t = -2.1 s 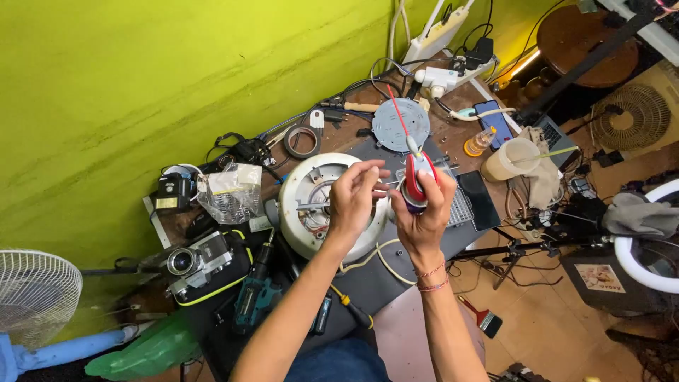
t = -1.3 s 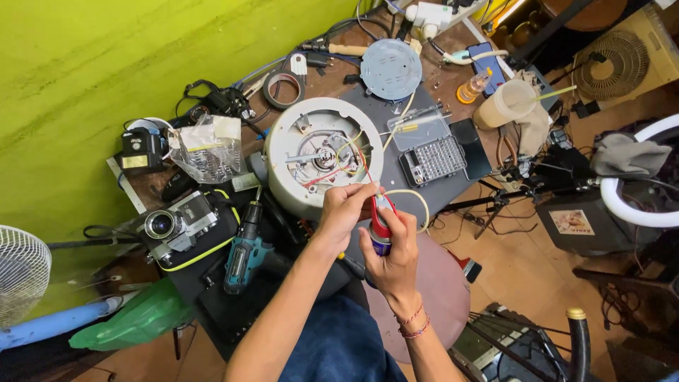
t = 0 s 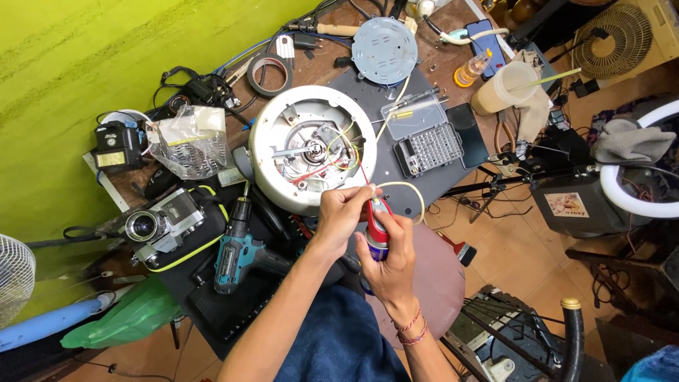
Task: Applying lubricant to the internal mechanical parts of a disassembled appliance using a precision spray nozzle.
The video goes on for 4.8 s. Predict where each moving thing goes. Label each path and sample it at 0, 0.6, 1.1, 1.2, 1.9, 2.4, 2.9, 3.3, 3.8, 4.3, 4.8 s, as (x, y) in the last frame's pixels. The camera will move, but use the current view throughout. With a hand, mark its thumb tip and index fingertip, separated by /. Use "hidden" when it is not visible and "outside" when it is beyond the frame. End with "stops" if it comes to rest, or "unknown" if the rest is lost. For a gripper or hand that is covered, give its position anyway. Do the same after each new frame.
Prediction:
blue lubricant spray can with red cap and straw: (378, 236) (374, 231) (378, 233) (381, 235) (380, 232) (379, 233) (379, 231) (376, 229) (376, 227) (374, 223) (373, 223)
left hand: (374, 188)/(379, 190) (368, 186)/(372, 186) (368, 180)/(378, 191) (372, 178)/(382, 193) (371, 179)/(381, 188) (371, 177)/(379, 187) stops
right hand: (357, 233)/(377, 209) (355, 228)/(372, 202) (362, 232)/(379, 204) (363, 235)/(383, 207) (366, 230)/(388, 202) (367, 224)/(384, 202) (365, 224)/(384, 203) (361, 225)/(381, 206) (362, 220)/(381, 205) stops

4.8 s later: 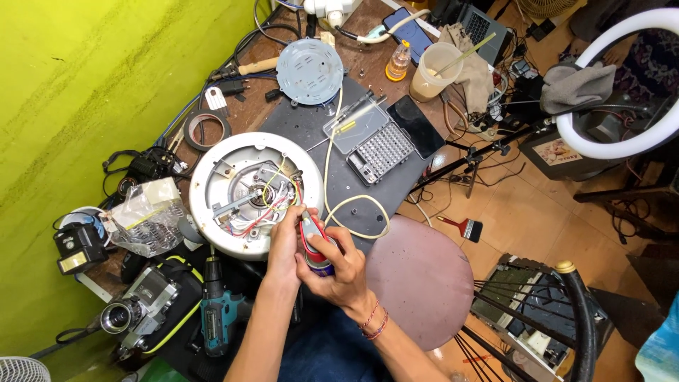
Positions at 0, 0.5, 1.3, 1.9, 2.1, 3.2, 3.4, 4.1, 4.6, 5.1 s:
blue lubricant spray can with red cap and straw: (317, 255) (317, 254) (319, 255) (321, 257) (319, 260) (319, 268) (318, 268) (322, 264) (325, 253) (330, 247)
right hand: (299, 254)/(307, 237) (299, 252)/(303, 237) (302, 253)/(307, 236) (302, 254)/(306, 233) (300, 256)/(308, 228) (298, 263)/(304, 238) (297, 263)/(304, 238) (299, 267)/(316, 235) (307, 259)/(318, 236) (308, 246)/(319, 226)

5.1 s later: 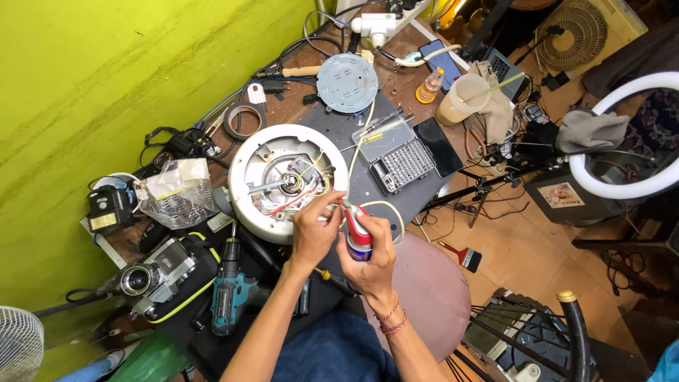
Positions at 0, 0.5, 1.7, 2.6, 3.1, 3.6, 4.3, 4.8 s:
blue lubricant spray can with red cap and straw: (360, 238) (359, 238) (348, 242) (344, 241) (344, 244) (341, 245) (342, 252) (342, 246)
left hand: (340, 207)/(346, 193) (340, 204)/(346, 197) (337, 207)/(344, 198) (336, 207)/(345, 198) (337, 206)/(345, 198) (335, 206)/(344, 197) (334, 212)/(337, 204) (333, 209)/(337, 198)
right hand: (340, 234)/(356, 215) (337, 237)/(363, 222) (332, 240)/(349, 230) (331, 240)/(343, 230) (329, 243)/(342, 227) (328, 245)/(341, 227) (329, 250)/(346, 232) (328, 244)/(347, 226)

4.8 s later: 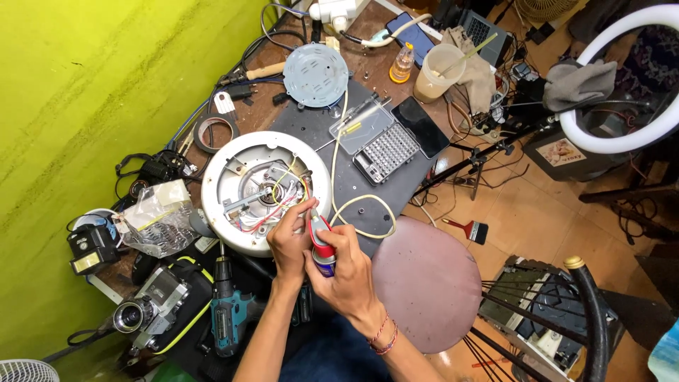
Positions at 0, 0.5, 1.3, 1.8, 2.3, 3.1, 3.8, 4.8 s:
blue lubricant spray can with red cap and straw: (324, 253) (338, 277) (326, 281) stops
left hand: (311, 214)/(313, 202) (310, 230)/(318, 225) (303, 233)/(306, 229) stops
right hand: (307, 254)/(322, 232) (317, 280)/(336, 260) (306, 285)/(320, 264) (305, 288)/(320, 265) (306, 285)/(320, 265) (305, 283)/(320, 264) (305, 286)/(315, 268) (306, 288)/(318, 270)

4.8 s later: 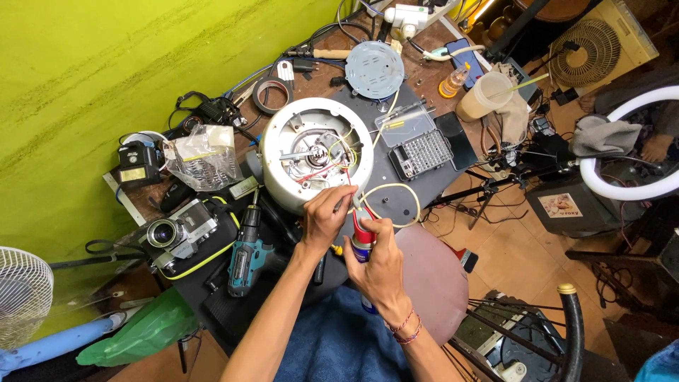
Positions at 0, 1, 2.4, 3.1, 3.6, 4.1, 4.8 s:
blue lubricant spray can with red cap and straw: (363, 241) (349, 252) (342, 217) (322, 191) (322, 195) (314, 201) (316, 203)
left hand: (350, 192)/(356, 190) (330, 193)/(334, 192) (320, 170)/(325, 169) (320, 151)/(321, 156) (318, 154)/(316, 156) (325, 165)/(316, 162) (320, 166)/(316, 167)
right hand: (347, 241)/(365, 226) (332, 253)/(348, 239) (321, 217)/(343, 202) (310, 195)/(325, 171) (309, 197)/(325, 178) (303, 201)/(311, 177) (305, 203)/(312, 178)

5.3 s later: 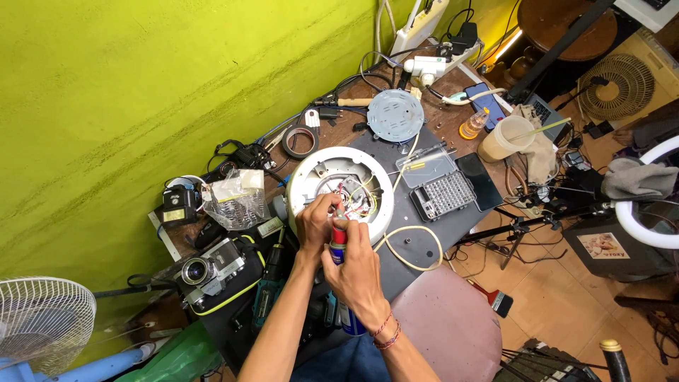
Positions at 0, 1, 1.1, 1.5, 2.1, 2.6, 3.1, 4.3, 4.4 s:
left hand: (340, 208)/(340, 209) (339, 208)/(339, 206) (339, 208)/(339, 207) (339, 211)/(338, 209) (339, 211)/(339, 209) (336, 205)/(336, 207) (324, 193)/(326, 191) stops
right hand: (326, 249)/(335, 225) (324, 251)/(334, 224) (324, 251)/(334, 223) (323, 253)/(332, 224) (324, 254)/(334, 225) (324, 253)/(333, 226) (323, 240)/(334, 216) stops

